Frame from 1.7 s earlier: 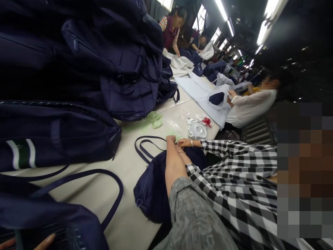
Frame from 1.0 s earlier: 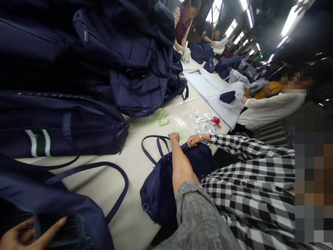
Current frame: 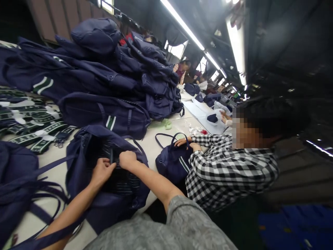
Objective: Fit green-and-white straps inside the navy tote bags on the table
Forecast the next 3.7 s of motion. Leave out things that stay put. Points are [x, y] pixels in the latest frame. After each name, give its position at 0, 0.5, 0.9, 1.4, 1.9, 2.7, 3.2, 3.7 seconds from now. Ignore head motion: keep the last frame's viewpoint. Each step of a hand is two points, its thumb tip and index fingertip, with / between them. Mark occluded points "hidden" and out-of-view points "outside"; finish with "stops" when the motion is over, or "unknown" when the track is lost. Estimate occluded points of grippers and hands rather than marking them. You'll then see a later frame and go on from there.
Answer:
small pale green packet: [147, 141] [132, 155] [118, 167] hidden hidden hidden hidden hidden
left hand: [117, 163]/[110, 161] [114, 165]/[108, 163] [111, 167]/[106, 164] [110, 164]/[103, 163] [114, 162]/[105, 162] [120, 173]/[116, 175] [131, 174]/[127, 173] [125, 173]/[126, 176]
right hand: [120, 162]/[122, 161] [117, 167]/[119, 166] [121, 167]/[121, 166] [122, 164]/[112, 168] [136, 164]/[141, 151] [138, 167]/[138, 164] [134, 176]/[135, 169] [135, 176]/[136, 171]

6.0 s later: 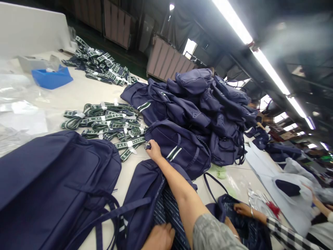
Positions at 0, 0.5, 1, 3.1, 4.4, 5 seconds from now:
navy tote bag with striped lining: [155, 207] [165, 228] [174, 246] stops
folded green-and-white lettered strap: [130, 144] [187, 161] outside [160, 243] outside outside
left hand: [167, 239]/[171, 241] [164, 219]/[167, 219] [186, 227]/[182, 222] [167, 221]/[159, 210] [168, 238]/[162, 221] [178, 240]/[170, 222]
right hand: [148, 149]/[147, 147] [212, 162]/[212, 159] [210, 240]/[208, 231] [197, 234]/[197, 231] unknown

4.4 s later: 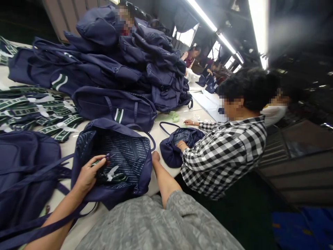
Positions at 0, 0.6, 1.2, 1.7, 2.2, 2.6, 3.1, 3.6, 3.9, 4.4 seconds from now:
folded green-and-white lettered strap: [109, 174] [114, 174] [112, 174] [115, 175] [114, 175] [115, 174] [115, 175] [115, 175] [117, 174] [117, 176]
thin clear plastic tag fastener: hidden [169, 149] [125, 163] [126, 164] [125, 159] [119, 160] [118, 160] [120, 162] [121, 161] [123, 164]
left hand: [107, 160]/[105, 157] [111, 156]/[111, 154] [110, 161]/[110, 159] [114, 159]/[115, 159] [114, 159]/[115, 158] [113, 159]/[114, 157] [116, 160]/[116, 158] [119, 163]/[120, 159] [119, 160]/[121, 160] [117, 161]/[118, 161]

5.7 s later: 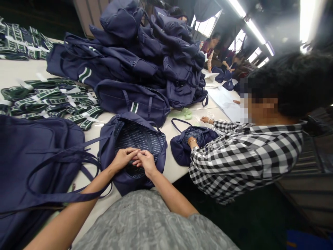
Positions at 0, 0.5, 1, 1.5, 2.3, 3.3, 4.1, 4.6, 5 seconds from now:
navy tote bag with striped lining: [132, 153] [132, 153] [132, 153] [132, 155] [132, 155] [133, 156] [130, 157] [129, 157] [129, 160]
folded green-and-white lettered strap: [132, 169] [130, 170] [130, 166] [124, 166] [124, 166] [124, 166] [124, 166] [124, 171] [124, 174]
left hand: [140, 152]/[140, 151] [137, 151]/[138, 152] [135, 147]/[136, 147] [132, 145]/[132, 146] [129, 143]/[130, 144] [126, 144]/[127, 145] [131, 150]/[133, 152] [133, 161]/[133, 165] [126, 176]/[128, 179]
right hand: [137, 152]/[139, 154] [135, 153]/[137, 155] [140, 142]/[139, 141] [143, 133]/[142, 135] [146, 135]/[147, 132] [149, 134]/[147, 134] [148, 134]/[149, 135] [146, 132]/[144, 132] [146, 136]/[144, 137]

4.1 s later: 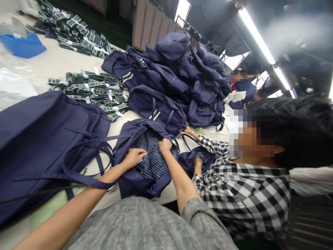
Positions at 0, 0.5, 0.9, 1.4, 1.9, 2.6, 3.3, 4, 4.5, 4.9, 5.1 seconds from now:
navy tote bag with striped lining: [145, 160] [144, 160] [142, 163] [133, 182] [136, 187] [139, 181] [139, 182] [141, 180] [146, 175] [149, 179] [147, 180]
folded green-and-white lettered strap: [138, 169] [138, 173] [137, 176] [126, 198] hidden hidden hidden hidden hidden hidden hidden
left hand: [148, 154]/[148, 156] [145, 165]/[144, 169] [134, 178]/[135, 181] [123, 203]/[121, 210] [156, 165]/[155, 167] [158, 167]/[158, 168] stops
right hand: [163, 142]/[163, 143] [162, 140]/[159, 139] [161, 144]/[158, 144] [159, 168]/[156, 169] [160, 163]/[158, 163] [164, 164]/[162, 166] [164, 165]/[163, 167] [164, 166]/[162, 165] [159, 169]/[159, 168] stops

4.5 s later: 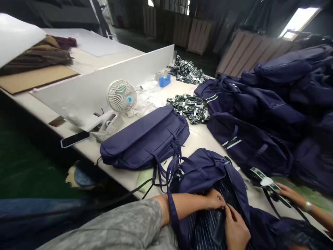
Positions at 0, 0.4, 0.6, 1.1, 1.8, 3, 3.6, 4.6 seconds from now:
navy tote bag with striped lining: [211, 201] [210, 209] [208, 207] [205, 211] [214, 214] [207, 207] [206, 208] [215, 181]
left hand: [227, 205]/[226, 206] [226, 209]/[226, 205] [225, 207]/[225, 205] [225, 209]/[225, 205] [224, 198]/[228, 200] [230, 206]/[226, 201] [224, 200]/[224, 199] [218, 195]/[216, 193]

